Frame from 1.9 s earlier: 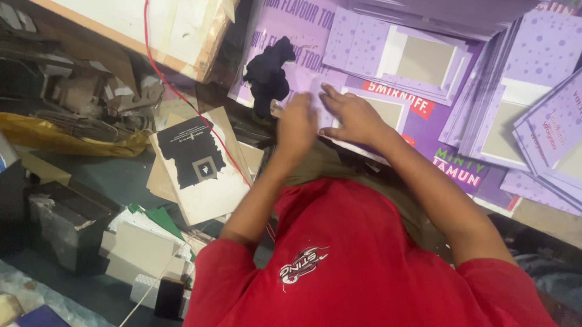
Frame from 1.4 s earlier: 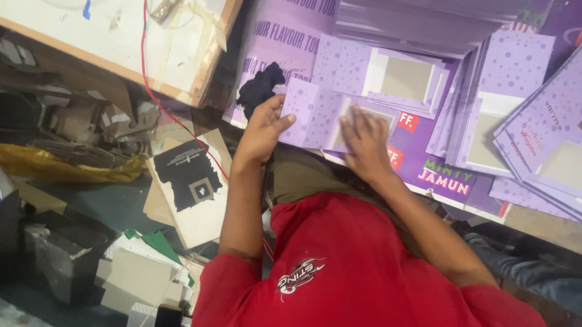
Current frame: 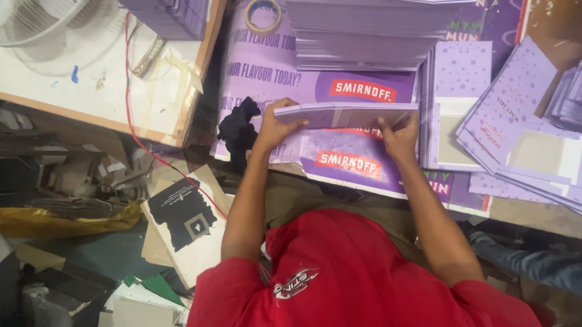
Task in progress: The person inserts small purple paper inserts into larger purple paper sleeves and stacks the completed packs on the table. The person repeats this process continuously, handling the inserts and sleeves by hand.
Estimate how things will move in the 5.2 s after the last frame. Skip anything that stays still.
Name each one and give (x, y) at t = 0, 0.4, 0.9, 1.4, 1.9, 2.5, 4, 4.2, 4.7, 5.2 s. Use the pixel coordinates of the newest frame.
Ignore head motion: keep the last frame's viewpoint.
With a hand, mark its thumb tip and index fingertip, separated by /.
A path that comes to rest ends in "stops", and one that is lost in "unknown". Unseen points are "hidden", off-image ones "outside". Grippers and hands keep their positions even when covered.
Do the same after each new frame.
black cloth: (238, 129) (238, 129) (238, 129) (238, 129) (238, 129) (238, 129) (245, 112) (241, 109) (275, 123) (269, 123)
purple dotted paper sleeve: (346, 115) (349, 93) (350, 100) (345, 95) stops
small stack of purple sleeves: (346, 114) (349, 95) (351, 103) (345, 98) stops
purple dotted paper sleeve: hidden hidden hidden hidden (509, 137) (500, 132) (326, 149) stops
purple dotted paper sleeve: (509, 98) (509, 98) (509, 98) (514, 109) (487, 100) (489, 93) (459, 101) stops
left hand: (308, 123)/(299, 109) (314, 90)/(290, 72) (332, 94)/(311, 72) (498, 129)/(481, 113) (442, 104)/(437, 90) (444, 90)/(446, 87) (246, 122)/(234, 108) (251, 124)/(240, 114) (274, 136)/(268, 125) (268, 139)/(263, 127)
right hand: (379, 119)/(399, 104) (388, 101)/(402, 85) (392, 120)/(404, 105) (495, 154)/(506, 144) (501, 153)/(531, 147) (482, 142)/(505, 128) (371, 156)/(378, 148) (365, 150)/(366, 145) (359, 149)/(359, 144) (360, 154)/(361, 146)

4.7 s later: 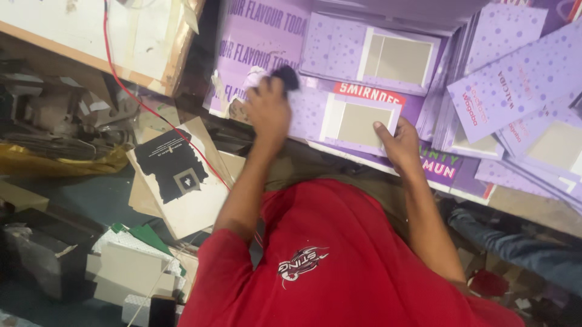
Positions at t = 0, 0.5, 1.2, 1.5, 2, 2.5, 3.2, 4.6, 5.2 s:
black cloth: (283, 80) (277, 81) (317, 94) (238, 63) (238, 86) stops
purple dotted paper sleeve: (336, 119) (334, 119) (337, 133) (338, 129) (322, 119) (325, 114) (357, 120) (348, 123) (353, 123)
left hand: (281, 96)/(276, 83) (275, 100)/(270, 85) (309, 110)/(309, 96) (240, 73)/(228, 61) (306, 112)/(270, 74) (297, 103)/(289, 83) (347, 115)/(346, 107) (313, 115)/(310, 106) (317, 117)/(313, 111)
right hand: (376, 123)/(376, 116) (377, 129)/(379, 119) (368, 156)/(360, 151) (378, 157)/(377, 150) (334, 157)/(344, 126) (325, 150)/(323, 120) (325, 148)/(321, 128) (315, 153)/(313, 129) (323, 155)/(319, 122)

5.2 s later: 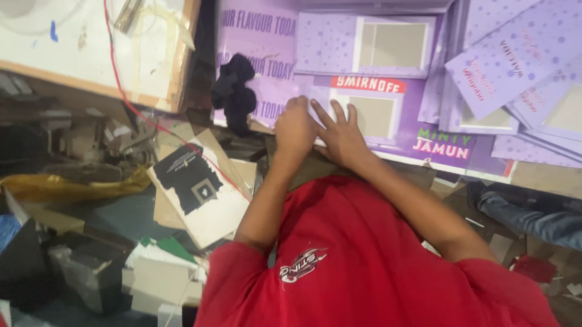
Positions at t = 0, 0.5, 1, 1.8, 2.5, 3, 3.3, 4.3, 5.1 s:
black cloth: (234, 92) (234, 92) (234, 92) (234, 92) (265, 101) (278, 110) (181, 116) (221, 99) (221, 99)
purple dotted paper sleeve: (346, 116) (361, 51) (352, 49) stops
purple dotted paper sleeve: (512, 59) (512, 59) (520, 57) (331, 121) (334, 122) (339, 123) (318, 129) (322, 119) (325, 113)
left hand: (306, 114)/(301, 108) (305, 52)/(295, 59) (321, 56)/(307, 53) (285, 119)/(276, 88) (259, 89)/(250, 75) (298, 109)/(294, 97) (157, 115)/(168, 121) (291, 107)/(254, 86) (283, 111)/(271, 94)
right hand: (318, 151)/(309, 118) (365, 150)/(394, 115) (499, 112)/(528, 118) (398, 138)/(401, 125) (377, 127)/(374, 128) (375, 128)/(371, 134) (374, 151)/(363, 141) (344, 156)/(332, 135) (323, 147)/(313, 121)

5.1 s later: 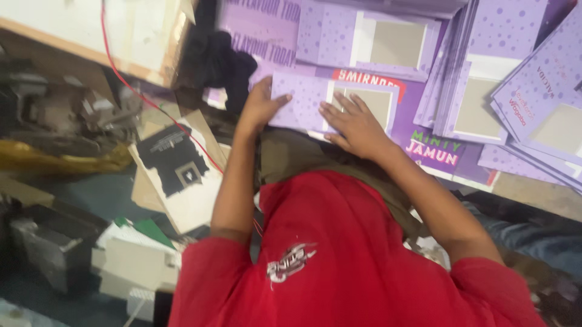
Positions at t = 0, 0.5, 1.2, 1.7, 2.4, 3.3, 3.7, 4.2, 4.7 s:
black cloth: (227, 71) (227, 71) (227, 71) (227, 71) (227, 71) (227, 71) (227, 71) (227, 71) (222, 59)
purple dotted paper sleeve: (332, 105) (358, 108) (348, 108) (339, 105) (341, 108) (372, 46) stops
purple dotted paper sleeve: (541, 82) (541, 82) (541, 82) (541, 82) (541, 82) (541, 82) (562, 80) (506, 66) (328, 125)
left hand: (291, 97)/(279, 78) (370, 115)/(366, 97) (358, 129)/(358, 98) (302, 108)/(301, 101) (308, 112)/(305, 96) (300, 50)/(287, 35) (297, 54)/(296, 47) (264, 73)/(253, 66) (254, 73)/(229, 55)
right hand: (328, 138)/(322, 111) (343, 130)/(348, 121) (339, 139)/(338, 125) (318, 132)/(310, 108) (319, 136)/(313, 115) (491, 110)/(506, 109) (536, 135)/(536, 137) (504, 152)/(525, 136) (380, 117)/(382, 111)

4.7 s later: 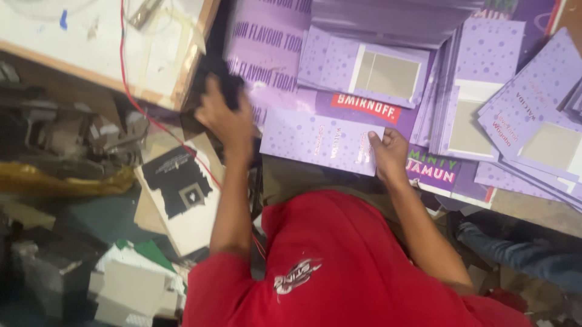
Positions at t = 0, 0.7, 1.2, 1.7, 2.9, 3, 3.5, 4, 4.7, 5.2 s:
black cloth: (221, 82) (227, 98) (299, 112) (257, 112) (282, 164) (266, 151) (273, 97) (224, 82) (225, 95) (225, 95)
purple dotted paper sleeve: (322, 142) (326, 126) (298, 129) (305, 134) (321, 113) (325, 116) (313, 115) (305, 124) (330, 121) (354, 126)
left hand: (250, 94)/(227, 78) (232, 113)/(225, 87) (312, 130)/(320, 111) (261, 119)/(248, 103) (269, 146)/(254, 142) (269, 139)/(254, 133) (283, 113)/(281, 100) (243, 90)/(232, 70) (298, 114)/(279, 99) (351, 143)/(349, 126)
right hand: (371, 132)/(373, 126) (385, 135)/(385, 132) (346, 168)/(340, 162) (352, 154)/(363, 134) (316, 164)/(307, 134) (318, 168)/(312, 134) (321, 153)/(324, 123) (354, 132)/(372, 116) (330, 151)/(323, 127) (340, 157)/(335, 147)

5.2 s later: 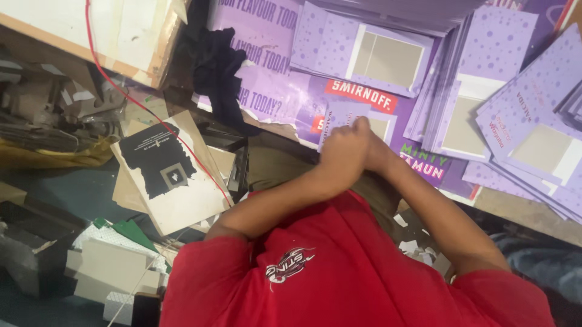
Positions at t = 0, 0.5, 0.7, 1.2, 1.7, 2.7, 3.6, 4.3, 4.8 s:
purple dotted paper sleeve: (356, 123) (326, 128) (329, 125) (327, 116) (321, 114) (318, 117) (311, 126) (308, 116) (329, 113)
left hand: (353, 142)/(353, 124) (276, 125)/(276, 113) (292, 121)/(291, 105) (274, 102)/(271, 97) (272, 101)/(274, 87) (292, 105)/(274, 91) (291, 106)/(279, 91) (285, 101)/(271, 91) (318, 122)/(308, 102)
right hand: (338, 154)/(334, 143) (334, 134)/(325, 117) (332, 130)/(326, 111) (334, 121)/(328, 102) (332, 114)/(330, 101) (329, 119)/(319, 107) (329, 134)/(320, 121) (328, 127)/(327, 110) (328, 137)/(321, 118)

